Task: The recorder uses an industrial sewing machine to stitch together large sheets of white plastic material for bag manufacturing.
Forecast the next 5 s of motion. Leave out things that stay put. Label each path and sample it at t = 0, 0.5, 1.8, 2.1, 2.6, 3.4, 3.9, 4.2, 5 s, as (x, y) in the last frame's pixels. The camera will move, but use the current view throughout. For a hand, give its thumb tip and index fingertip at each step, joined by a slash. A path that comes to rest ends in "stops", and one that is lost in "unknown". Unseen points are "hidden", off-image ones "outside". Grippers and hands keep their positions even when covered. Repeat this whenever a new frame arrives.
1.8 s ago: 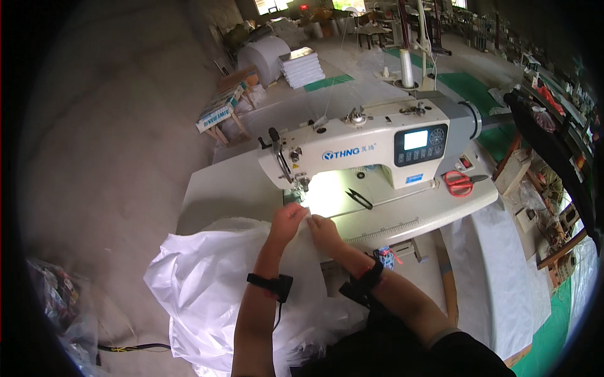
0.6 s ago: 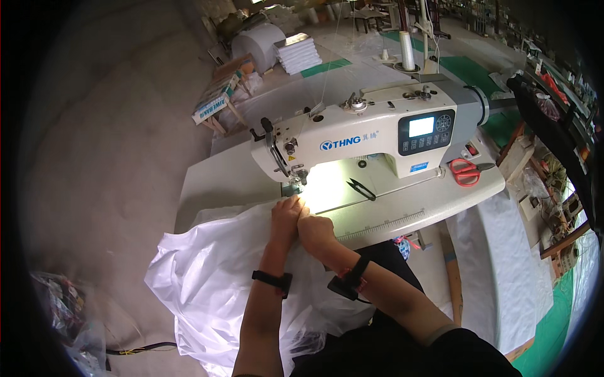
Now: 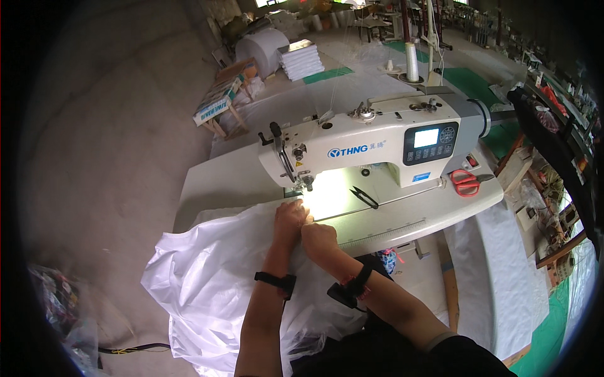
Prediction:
large white plastic sheet: (225, 278) (224, 279) (227, 278) (222, 277) (236, 239) (241, 253) (239, 290) (238, 289) (243, 306)
left hand: (307, 216)/(305, 208) (317, 219)/(313, 211) (310, 214)/(307, 208) (307, 212)/(304, 209) (247, 262)/(241, 253) (217, 241)/(212, 229) (238, 261)/(224, 249) (224, 258)/(217, 244) (271, 348)/(266, 346)
right hand: (308, 234)/(310, 226) (324, 209)/(326, 205) (322, 196)/(320, 191) (327, 227)/(325, 224) (329, 275)/(327, 268) (289, 293)/(288, 298) (303, 346)/(310, 341) (307, 349)/(312, 344) (335, 348)/(341, 345)

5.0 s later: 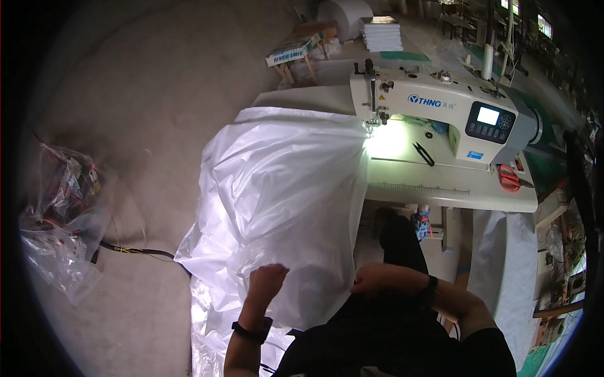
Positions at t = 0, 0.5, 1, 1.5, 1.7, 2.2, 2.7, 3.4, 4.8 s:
large white plastic sheet: (278, 221) (275, 220) (280, 211) (277, 224) (276, 228) (272, 227) (280, 205) (283, 211) (285, 169)
left hand: (287, 275)/(282, 271) (311, 301)/(312, 299) (293, 253)/(291, 250) (321, 270)/(319, 255) (330, 274)/(332, 257) (338, 268)/(332, 263) (343, 279)/(335, 280) (354, 274)/(349, 276) (361, 177)/(356, 178)
right hand: (351, 290)/(356, 291) (313, 252)/(311, 259) (312, 287)/(313, 291) (333, 302)/(344, 294) (335, 281)/(342, 282) (337, 302)/(332, 301) (319, 255)/(316, 248) (368, 185)/(377, 168) (365, 157)/(367, 157)

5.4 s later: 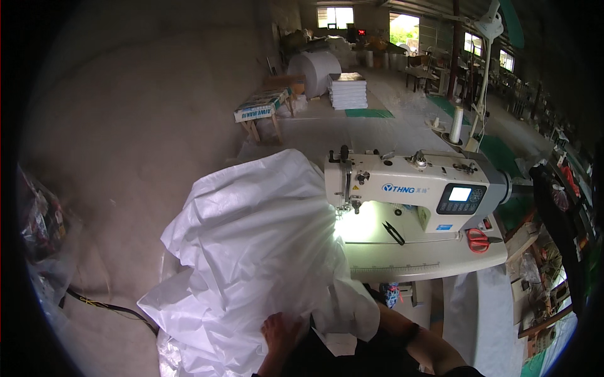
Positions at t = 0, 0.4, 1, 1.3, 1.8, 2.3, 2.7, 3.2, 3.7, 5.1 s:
large white plastic sheet: (250, 259) (245, 245) (239, 234) (235, 249) (231, 263) (233, 274) (233, 270) (247, 259) (260, 270) (261, 285)
left hand: (298, 322)/(288, 316) (225, 310)/(222, 297) (223, 230)/(224, 220) (199, 265)/(202, 254) (272, 271)/(247, 260) (230, 291)/(222, 284) outside/(294, 373) (231, 298)/(228, 290) (288, 355)/(282, 350) outside
right hand: (343, 306)/(341, 300) (286, 265)/(290, 257) (273, 251)/(281, 240) (310, 312)/(305, 301) (330, 315)/(327, 314) (302, 303)/(303, 291) (305, 307)/(298, 308) (354, 316)/(365, 310) (332, 317)/(330, 316) (320, 328)/(319, 331)

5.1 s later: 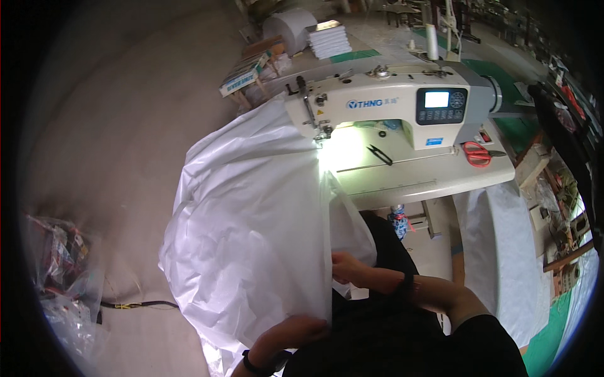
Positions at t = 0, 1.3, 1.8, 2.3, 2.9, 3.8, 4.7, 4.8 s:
large white plastic sheet: (253, 231) (259, 237) (256, 238) (244, 223) (247, 219) (244, 205) stops
left hand: (327, 334)/(322, 333) (348, 262)/(343, 263) (343, 261)/(340, 258) (313, 285)/(309, 283) (340, 293)/(335, 295) (331, 245)/(325, 244) (302, 211)/(299, 199) (310, 218)/(307, 210)
right hand: (321, 266)/(321, 270) (370, 239)/(379, 227) (346, 284)/(353, 281) (288, 265)/(284, 265) (325, 170)/(331, 166) (328, 202)/(332, 182) (340, 222)/(341, 223) (335, 229)/(334, 229)

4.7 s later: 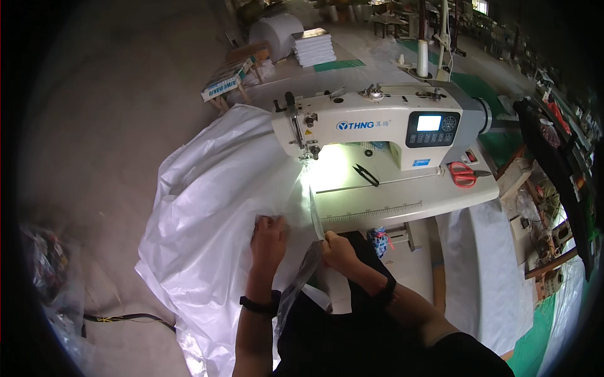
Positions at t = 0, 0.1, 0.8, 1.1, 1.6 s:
left hand: (287, 233)/(283, 220) (295, 239)/(291, 231) (312, 269)/(309, 251) (321, 248)/(322, 244) (306, 238)/(310, 234)
right hand: (324, 242)/(325, 242) (319, 249)/(318, 248) (316, 258)/(312, 262) (328, 270)/(333, 271) (317, 218)/(321, 220)

